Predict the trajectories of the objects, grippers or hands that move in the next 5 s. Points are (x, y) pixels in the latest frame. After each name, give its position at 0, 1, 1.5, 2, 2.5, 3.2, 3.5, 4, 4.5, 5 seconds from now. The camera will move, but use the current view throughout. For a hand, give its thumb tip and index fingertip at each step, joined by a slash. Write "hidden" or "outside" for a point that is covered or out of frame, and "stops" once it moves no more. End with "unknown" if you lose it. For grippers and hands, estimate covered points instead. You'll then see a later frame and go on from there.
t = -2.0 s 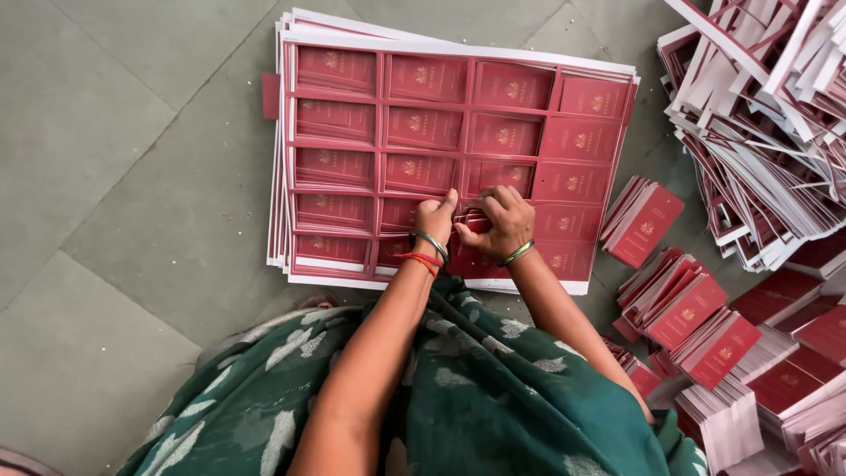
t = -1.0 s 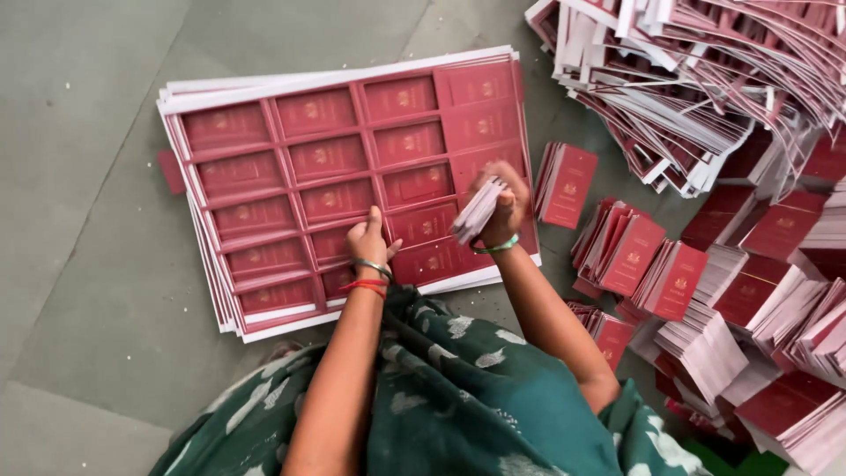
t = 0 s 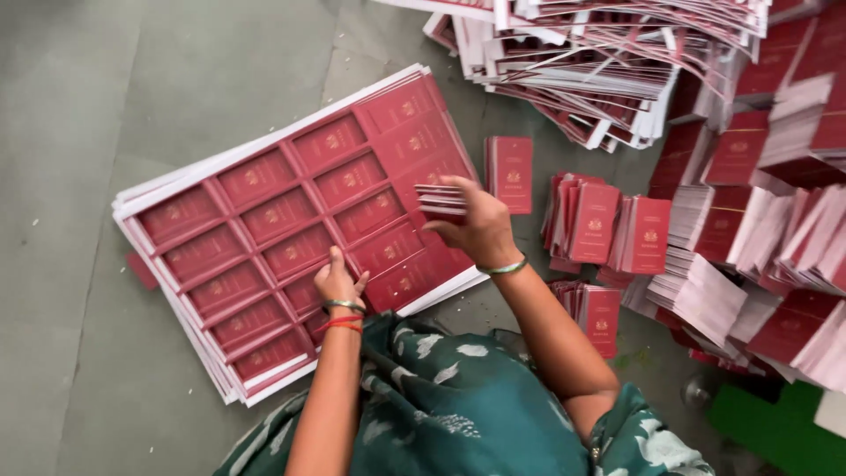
stack of red die-cut card sheets: (311, 227) (330, 216) (322, 238) (324, 240) (329, 234) (324, 229) stops
bundle of red cards: (443, 204) (612, 328) (596, 331) stops
bundle of red cards: hidden hidden hidden (367, 269) (374, 268) (383, 312) (384, 311) (386, 303) (406, 280) (367, 306)
left hand: (329, 246)/(341, 269) (342, 242)/(349, 258) (348, 248)/(347, 273) (343, 251)/(348, 279) (346, 249)/(358, 274) (335, 242)/(349, 247) (335, 248)/(344, 248) (355, 303)/(351, 312) (356, 282)/(363, 306) (357, 285)/(358, 310)
right hand: (426, 223)/(453, 177) (612, 313)/(633, 290) (465, 284)/(469, 269) (369, 274)/(362, 254) (395, 256)/(385, 254) (364, 291)/(374, 282) (361, 289)/(373, 284) (367, 274)/(375, 269) (402, 248)/(383, 261) (348, 315)/(375, 295)

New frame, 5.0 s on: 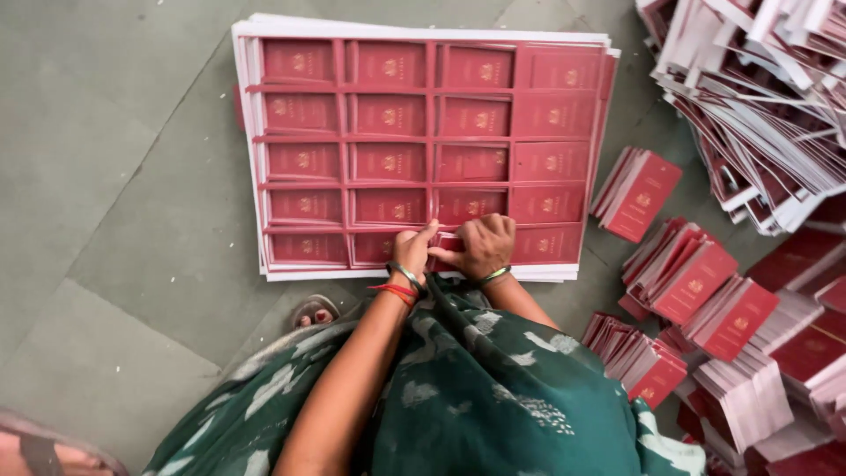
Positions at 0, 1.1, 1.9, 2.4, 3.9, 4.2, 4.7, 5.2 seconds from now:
stack of red die-cut card sheets: (426, 153) (432, 142) (408, 158) (410, 154) (411, 165) (413, 154) (421, 146) (418, 142)
bundle of red cards: (452, 246) (698, 390) (682, 384) stops
left hand: (434, 221)/(425, 245) (430, 219)/(430, 226) (422, 227)/(420, 234) (424, 233)/(426, 240) (525, 52)/(522, 72) (519, 49)/(515, 81) (524, 54)/(528, 77) (515, 44)/(519, 74)
right hand: (429, 246)/(464, 239) (726, 379)/(723, 380) (493, 193)/(574, 121) (502, 138)/(601, 80) (611, 85)/(603, 93) (601, 75)/(622, 60) (555, 82)/(563, 53) (553, 75)/(562, 51)

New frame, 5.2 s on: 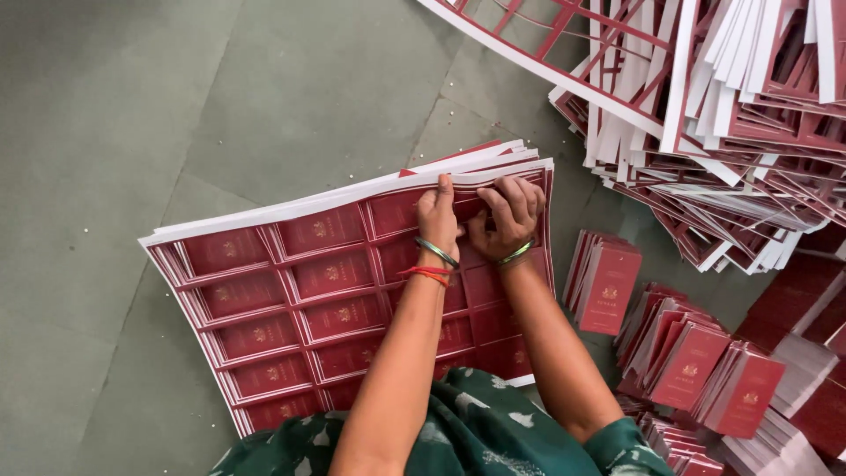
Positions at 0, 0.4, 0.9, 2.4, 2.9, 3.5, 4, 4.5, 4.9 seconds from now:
bundle of red cards: (500, 201) (494, 211) (488, 220) (507, 244) (498, 232) (568, 243) (551, 227) (550, 230) (521, 249)
left hand: (443, 172)/(455, 194) (442, 173)/(462, 177) (438, 176)/(462, 179) (470, 181)/(467, 187) (465, 183)/(468, 195) (459, 180)/(463, 188) (441, 242)/(435, 227) (466, 221)/(464, 225) (468, 223)/(468, 235)
right hand: (483, 207)/(484, 188) (473, 209)/(484, 196) (463, 209)/(495, 201) (549, 210)/(524, 218) (490, 194)/(509, 203) (631, 193)/(587, 202) (576, 174)/(560, 209) (577, 179)/(565, 216) (566, 226)/(542, 211)

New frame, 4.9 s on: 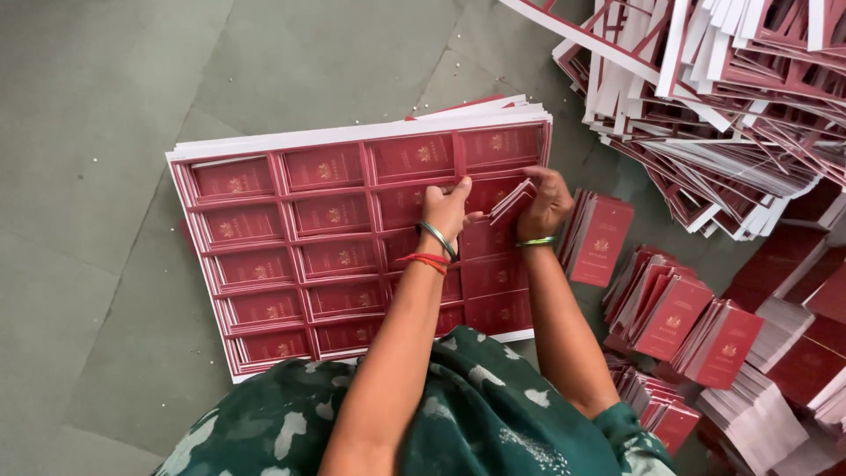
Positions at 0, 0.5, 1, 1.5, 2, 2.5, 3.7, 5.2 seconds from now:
bundle of red cards: (513, 201) (487, 205) (483, 204) (550, 201) (505, 243) (490, 247) (485, 244) (488, 268)
left hand: (463, 178)/(462, 191) (453, 175)/(455, 209) (450, 176)/(454, 206) (446, 173)/(467, 201) (441, 164)/(455, 182) (446, 158)/(470, 179) (449, 206)/(450, 230) (448, 197)/(454, 208)
right hand: (558, 176)/(535, 166) (479, 194)/(493, 179) (461, 198)/(500, 198) (609, 167)/(562, 186) (495, 189)/(498, 192) (469, 206)/(471, 202) (495, 224)/(487, 201) (471, 238)/(485, 238)

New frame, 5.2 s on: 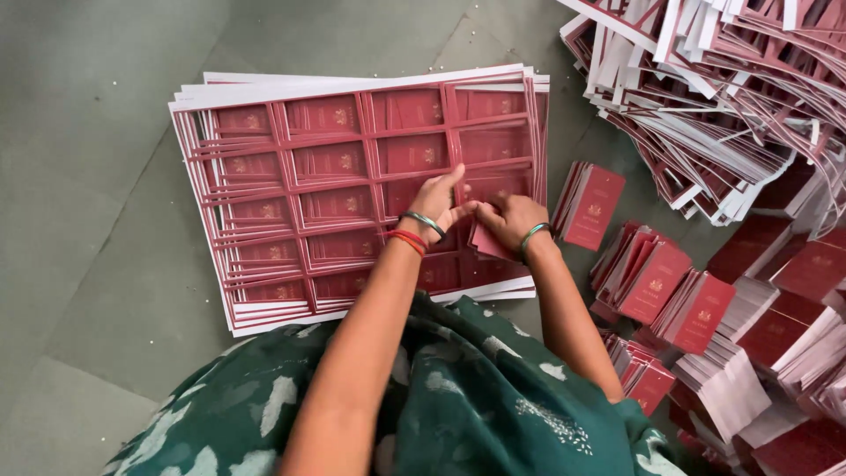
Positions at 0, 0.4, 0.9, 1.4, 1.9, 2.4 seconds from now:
stack of red die-cut card sheets: (370, 196) (367, 189) (369, 190) (365, 186) (362, 183) (366, 179)
bundle of red cards: (490, 238) (484, 232) (478, 226) (481, 236) (531, 257) (495, 257)
left hand: (456, 167)/(460, 180) (463, 207)/(461, 228) (458, 201)/(454, 226) (453, 198)/(468, 218) (450, 197)/(467, 205) (453, 234)/(445, 248)
right hand: (476, 207)/(489, 210) (474, 196)/(489, 205) (460, 221)/(485, 208) (464, 231)/(495, 218) (518, 219)/(522, 220) (473, 236)/(491, 234)

